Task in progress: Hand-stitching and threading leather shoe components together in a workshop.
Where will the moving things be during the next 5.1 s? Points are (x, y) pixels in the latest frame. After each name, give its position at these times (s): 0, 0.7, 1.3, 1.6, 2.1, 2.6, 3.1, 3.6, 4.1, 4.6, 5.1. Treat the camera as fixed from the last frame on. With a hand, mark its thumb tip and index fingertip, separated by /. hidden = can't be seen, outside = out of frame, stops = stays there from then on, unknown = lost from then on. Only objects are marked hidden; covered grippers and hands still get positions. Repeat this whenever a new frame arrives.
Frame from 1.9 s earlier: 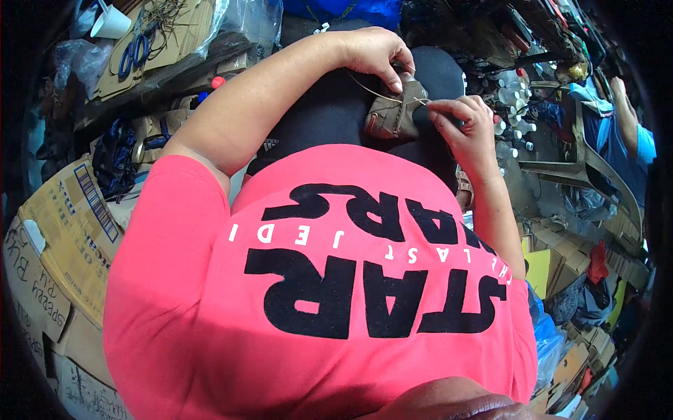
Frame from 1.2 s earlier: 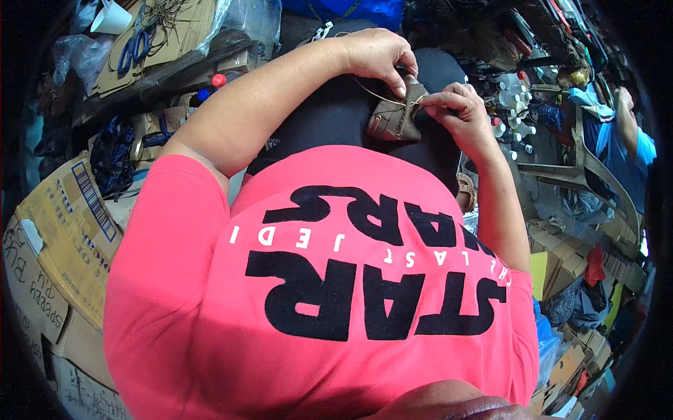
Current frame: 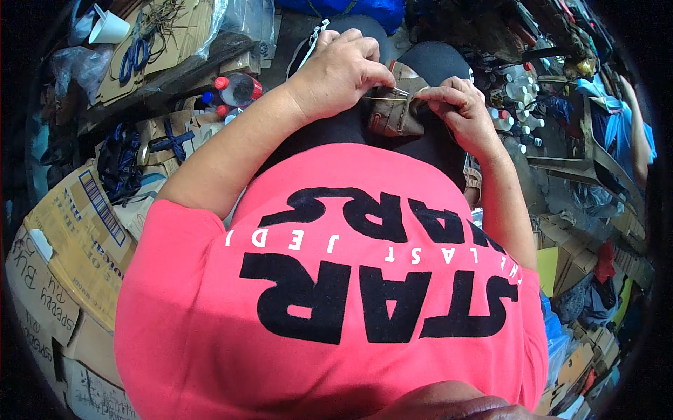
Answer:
tan stitching thread with needles: (400, 99) (399, 98) (405, 95) (406, 94) (405, 91) (397, 80) (404, 83) stops
left hand: (374, 80)/(387, 83) (379, 89)/(387, 85) (377, 86)/(369, 80) (378, 84)/(387, 84) (305, 19)/(309, 23) (264, 11)/(265, 12) (400, 79)/(409, 63) (401, 82)/(411, 65) (399, 83)/(411, 68) (401, 83)/(407, 68) (378, 72)/(392, 70)
right hand: (436, 108)/(420, 98) (423, 107)/(417, 94) (435, 102)/(441, 101) (425, 98)/(424, 97) (505, 80)/(497, 75) (517, 113)/(512, 108) (439, 99)/(436, 92) (439, 96)/(434, 87) (432, 98)/(424, 88) (423, 97)/(423, 89) (436, 100)/(422, 88)

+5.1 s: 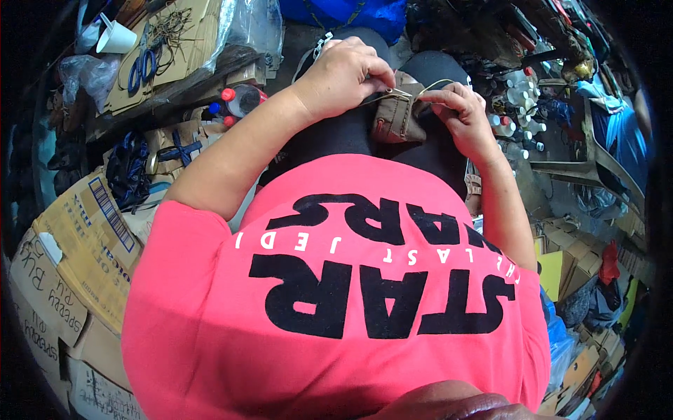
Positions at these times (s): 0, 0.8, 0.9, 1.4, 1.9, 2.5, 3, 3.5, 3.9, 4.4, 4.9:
brown leather shoe upper: (399, 111) (398, 112) (397, 112) (397, 114) (395, 114) (398, 110) (398, 110) (396, 126) stops
tan stitching thread with needles: (403, 97) (402, 98) (401, 97) (406, 96) (392, 100) (406, 95) (409, 90) (410, 114) (405, 111) (402, 109) (401, 107)
left hand: (380, 84)/(394, 83) (376, 90)/(391, 88) (379, 94)/(393, 89) (393, 92)/(393, 83) (378, 86)/(385, 87) (334, 7)/(347, 12) (391, 77)/(414, 65) (394, 108)/(409, 93) (398, 108)/(409, 94) stops
right hand: (437, 110)/(423, 99) (429, 108)/(422, 97) (427, 106)/(421, 95) (422, 100)/(428, 97) (429, 103)/(428, 102) (502, 65)/(486, 67) (434, 101)/(427, 82) (458, 118)/(450, 97) (435, 124)/(434, 116) (427, 119)/(425, 109) (417, 115)/(417, 106)

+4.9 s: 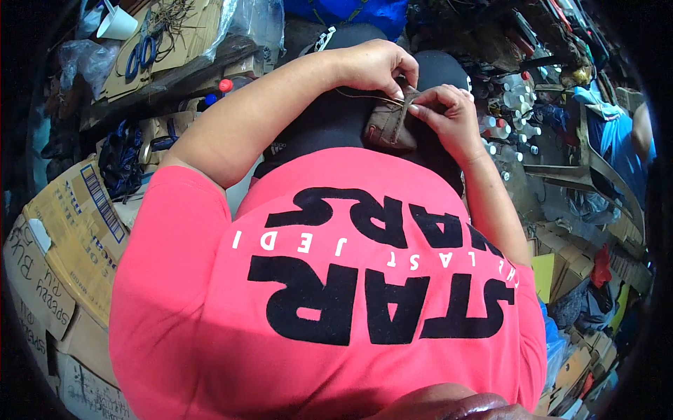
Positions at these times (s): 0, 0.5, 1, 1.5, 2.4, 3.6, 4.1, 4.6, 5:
tan stitching thread with needles: (400, 103) (398, 102) (399, 104) (398, 104) (403, 108) (390, 97) (389, 93) (403, 95) (403, 95)
left hand: (398, 100)/(409, 87) (374, 87)/(389, 85) (381, 97)/(392, 95) (378, 99)/(390, 93) (384, 94)/(392, 94) (323, 81)/(332, 79) outside/(304, 14) (356, 58)/(367, 47) (399, 91)/(405, 80)
right hand: (415, 111)/(416, 102) (429, 115)/(415, 104) (425, 114)/(414, 105) (420, 114)/(413, 100) (422, 107)/(421, 104) (450, 114)/(444, 110) (503, 71)/(492, 73) (468, 115)/(463, 103) (438, 107)/(434, 97)

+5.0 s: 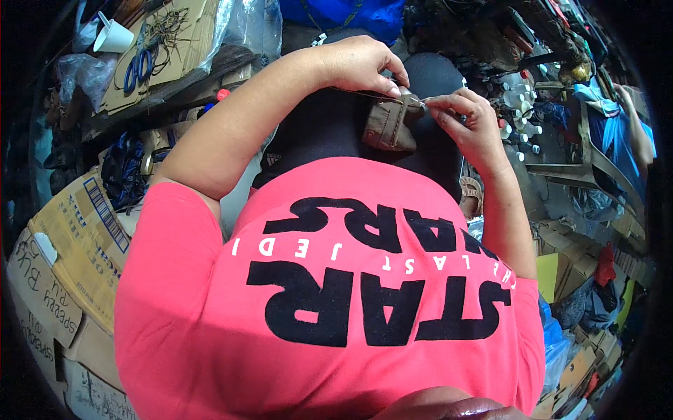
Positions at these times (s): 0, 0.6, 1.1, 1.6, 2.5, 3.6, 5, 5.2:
tan stitching thread with needles: (400, 101) (398, 103) (395, 106) (395, 107) (393, 106) (393, 106) (396, 103) (377, 118)
left hand: (396, 97)/(402, 85) (389, 98)/(399, 86) (386, 102)/(399, 89) (387, 104)/(395, 91) (365, 93)/(380, 89) (369, 99)/(385, 98) (370, 97)/(369, 91) (373, 96)/(381, 98)
right hand: (436, 112)/(431, 102) (429, 109)/(421, 101) (418, 112)/(417, 104) (416, 110)/(417, 102) (426, 121)/(415, 109) (419, 112)/(411, 102) (427, 112)/(430, 105) (420, 105)/(418, 103)

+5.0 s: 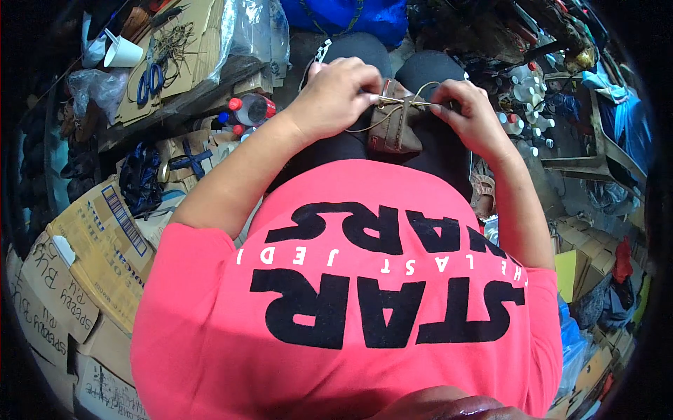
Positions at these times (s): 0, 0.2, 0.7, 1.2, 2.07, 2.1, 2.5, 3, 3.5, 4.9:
brown leather shoe upper: (395, 120) (390, 122) (396, 119) (399, 120) (393, 119) (394, 120) (399, 121) (400, 123) (397, 86) (393, 120)
tan stitching thread with needles: (402, 103) (383, 119) (398, 101) (396, 101) (377, 84) (377, 84) (403, 99) (405, 101) (367, 82) (409, 86)
left hand: (375, 99)/(373, 93) (378, 98)/(386, 99) (300, 70)/(303, 72) (242, 50)/(243, 60) (373, 19)/(374, 15) (373, 29)/(375, 22) (371, 93)/(386, 88) (381, 95)/(392, 92) (426, 143)/(420, 139) (384, 91)/(385, 82)
right hand: (433, 110)/(436, 103) (425, 104)/(424, 102) (493, 105)/(490, 104) (535, 108)/(531, 111) (402, 95)/(401, 77) (401, 97)/(401, 81) (424, 133)/(423, 125) (421, 132)/(422, 124) (476, 111)/(474, 100) (422, 128)/(423, 108)

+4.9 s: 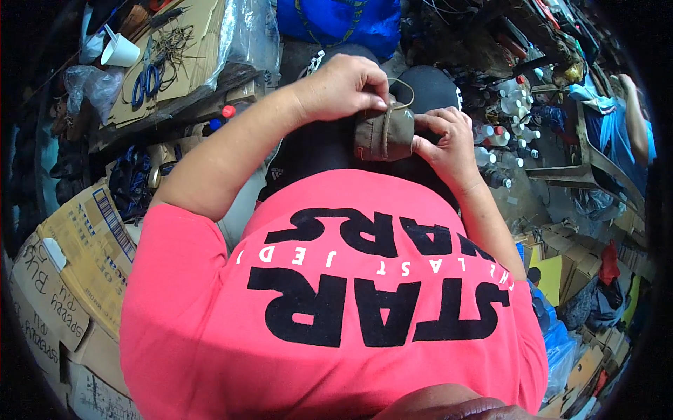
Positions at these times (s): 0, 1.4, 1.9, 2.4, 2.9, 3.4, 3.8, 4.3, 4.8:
brown leather shoe upper: (385, 132) (392, 136) (396, 129) (394, 132) (387, 136) (397, 130) (407, 139) (404, 137) (394, 140)
tan stitching thread with needles: (402, 100) (395, 112) (397, 108) (391, 113) (415, 112) (438, 112) (444, 122) (457, 122) (461, 135)
left hand: (378, 104)/(379, 96) (215, 23)/(237, 24) (310, 55)/(321, 55) (371, 105)/(380, 102) (386, 119)/(394, 109) (394, 158)/(420, 80) (401, 163)/(432, 90) (401, 159)/(417, 101) (414, 140)/(405, 111)
right hand: (412, 141)/(415, 121) (521, 103)/(509, 105) (512, 134)/(508, 125) (428, 144)/(430, 132) (418, 145)/(419, 124) (416, 138)/(413, 123) (449, 151)/(445, 143) (530, 145)/(524, 139) (537, 142)/(530, 135)

